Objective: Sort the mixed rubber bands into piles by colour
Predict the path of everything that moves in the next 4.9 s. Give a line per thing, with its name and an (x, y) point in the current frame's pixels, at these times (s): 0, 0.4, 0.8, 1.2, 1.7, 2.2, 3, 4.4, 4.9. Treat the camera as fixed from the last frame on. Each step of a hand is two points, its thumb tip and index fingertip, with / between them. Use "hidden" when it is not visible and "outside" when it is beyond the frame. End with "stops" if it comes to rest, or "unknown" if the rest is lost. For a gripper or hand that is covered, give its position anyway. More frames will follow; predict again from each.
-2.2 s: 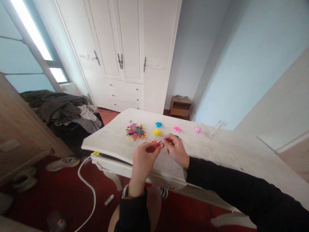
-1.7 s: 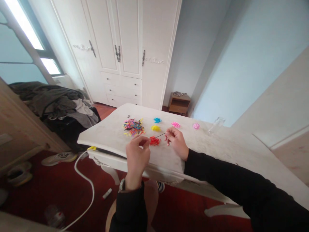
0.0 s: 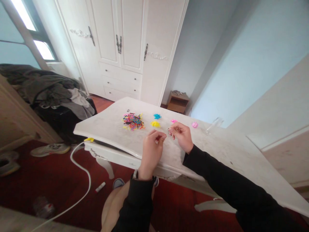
black rubber band: (169, 132) (175, 127) hidden hidden hidden hidden hidden hidden hidden
left hand: (163, 136)/(166, 138) (158, 134)/(159, 132) (162, 134)/(163, 134) (166, 137)/(167, 135) stops
right hand: (169, 127)/(171, 130) (177, 127)/(179, 127) (176, 125)/(177, 127) (167, 135)/(166, 137) (180, 130)/(180, 130) (179, 132)/(179, 133) (180, 124)/(180, 125) (168, 134)/(167, 133) (166, 135)/(168, 135)

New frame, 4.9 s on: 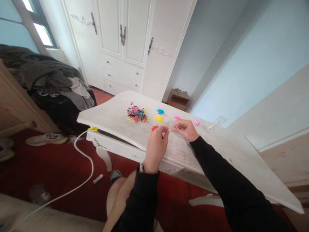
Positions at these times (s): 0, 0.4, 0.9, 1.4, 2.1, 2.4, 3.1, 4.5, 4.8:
pink rubber band: (170, 130) (171, 130) (180, 119) (185, 117) hidden hidden hidden hidden hidden
left hand: (169, 132)/(170, 131) (168, 132)/(170, 135) (165, 133)/(168, 134) (165, 131)/(166, 133) (144, 126)/(146, 126) (145, 129)/(146, 124) (138, 119)/(139, 119) (136, 117)/(140, 114) (136, 119)/(140, 115)
right hand: (171, 129)/(172, 130) (170, 129)/(172, 130) (179, 118)/(182, 121) (185, 115)/(185, 117) (183, 116)/(183, 116) (184, 117)/(183, 117) (183, 118)/(182, 117) (181, 119)/(180, 119) (181, 120)/(179, 120)

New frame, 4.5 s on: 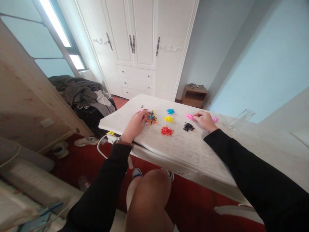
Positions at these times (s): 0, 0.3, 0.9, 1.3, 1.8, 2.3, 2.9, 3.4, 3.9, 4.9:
left hand: (145, 119)/(149, 117) (146, 121)/(149, 117) (145, 120)/(150, 117) (145, 119)/(149, 116) (144, 118)/(150, 116) (148, 124)/(153, 123) (147, 122)/(151, 115) (146, 119)/(150, 118) (148, 121)/(149, 117) (149, 124)/(150, 122)
right hand: (194, 117)/(193, 118) (194, 118)/(192, 118) (194, 118)/(192, 118) (194, 118)/(192, 118) (193, 118)/(193, 118) (193, 117)/(192, 118) (194, 116)/(191, 117) (191, 117)/(188, 118) (179, 122)/(177, 123) (179, 119)/(177, 121)

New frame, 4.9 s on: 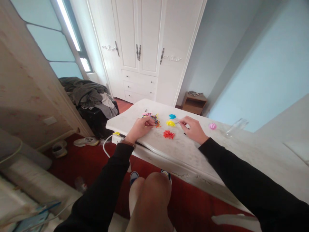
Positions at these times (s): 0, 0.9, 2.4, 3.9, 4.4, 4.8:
black rubber band: (153, 124) (173, 131) (178, 125) hidden hidden hidden
left hand: (153, 127)/(154, 125) (169, 132)/(171, 133) (162, 131)/(165, 133) (150, 118)/(150, 119) (150, 128)/(150, 128) (150, 124)/(150, 126)
right hand: (181, 124)/(178, 125) (176, 132)/(175, 133) (191, 120)/(191, 123) (192, 126)/(191, 126) stops

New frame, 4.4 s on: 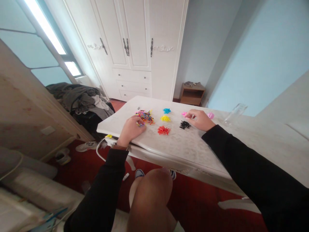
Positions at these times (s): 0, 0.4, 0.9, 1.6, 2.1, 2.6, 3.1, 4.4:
yellow rubber band: hidden hidden hidden (164, 126) (170, 129) (170, 127) (170, 126) (170, 124)
left hand: (143, 126)/(143, 126) (142, 122)/(143, 124) (143, 126)/(145, 126) (162, 127)/(163, 127) (170, 130)/(169, 130) (169, 127)/(167, 127) (169, 129)/(169, 126) (167, 127)/(168, 124)
right hand: (187, 119)/(186, 119) (187, 120)/(185, 120) (187, 121)/(185, 121) (174, 127)/(174, 128) (172, 130)/(172, 132) (174, 128)/(174, 130) (174, 126)/(174, 128) (174, 123)/(176, 126)

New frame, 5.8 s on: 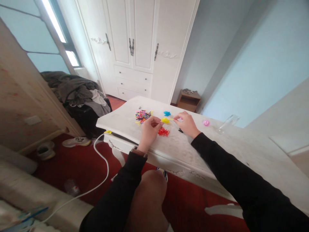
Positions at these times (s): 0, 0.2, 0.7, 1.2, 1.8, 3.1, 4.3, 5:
blue rubber band: hidden hidden (163, 123) (165, 122) (173, 115) (172, 109) hidden hidden
left hand: (165, 123)/(160, 122) (166, 122)/(160, 122) (167, 124)/(160, 123) (167, 124)/(162, 124) (160, 123)/(159, 125) (161, 125)/(163, 128) (140, 115)/(139, 113) (140, 113)/(142, 114)
right hand: (174, 120)/(173, 121) (168, 119)/(167, 120) (165, 125)/(164, 126) (167, 122)/(167, 124) (179, 110)/(181, 113) (173, 110)/(173, 111) (177, 127)/(174, 126) (177, 128)/(174, 128)

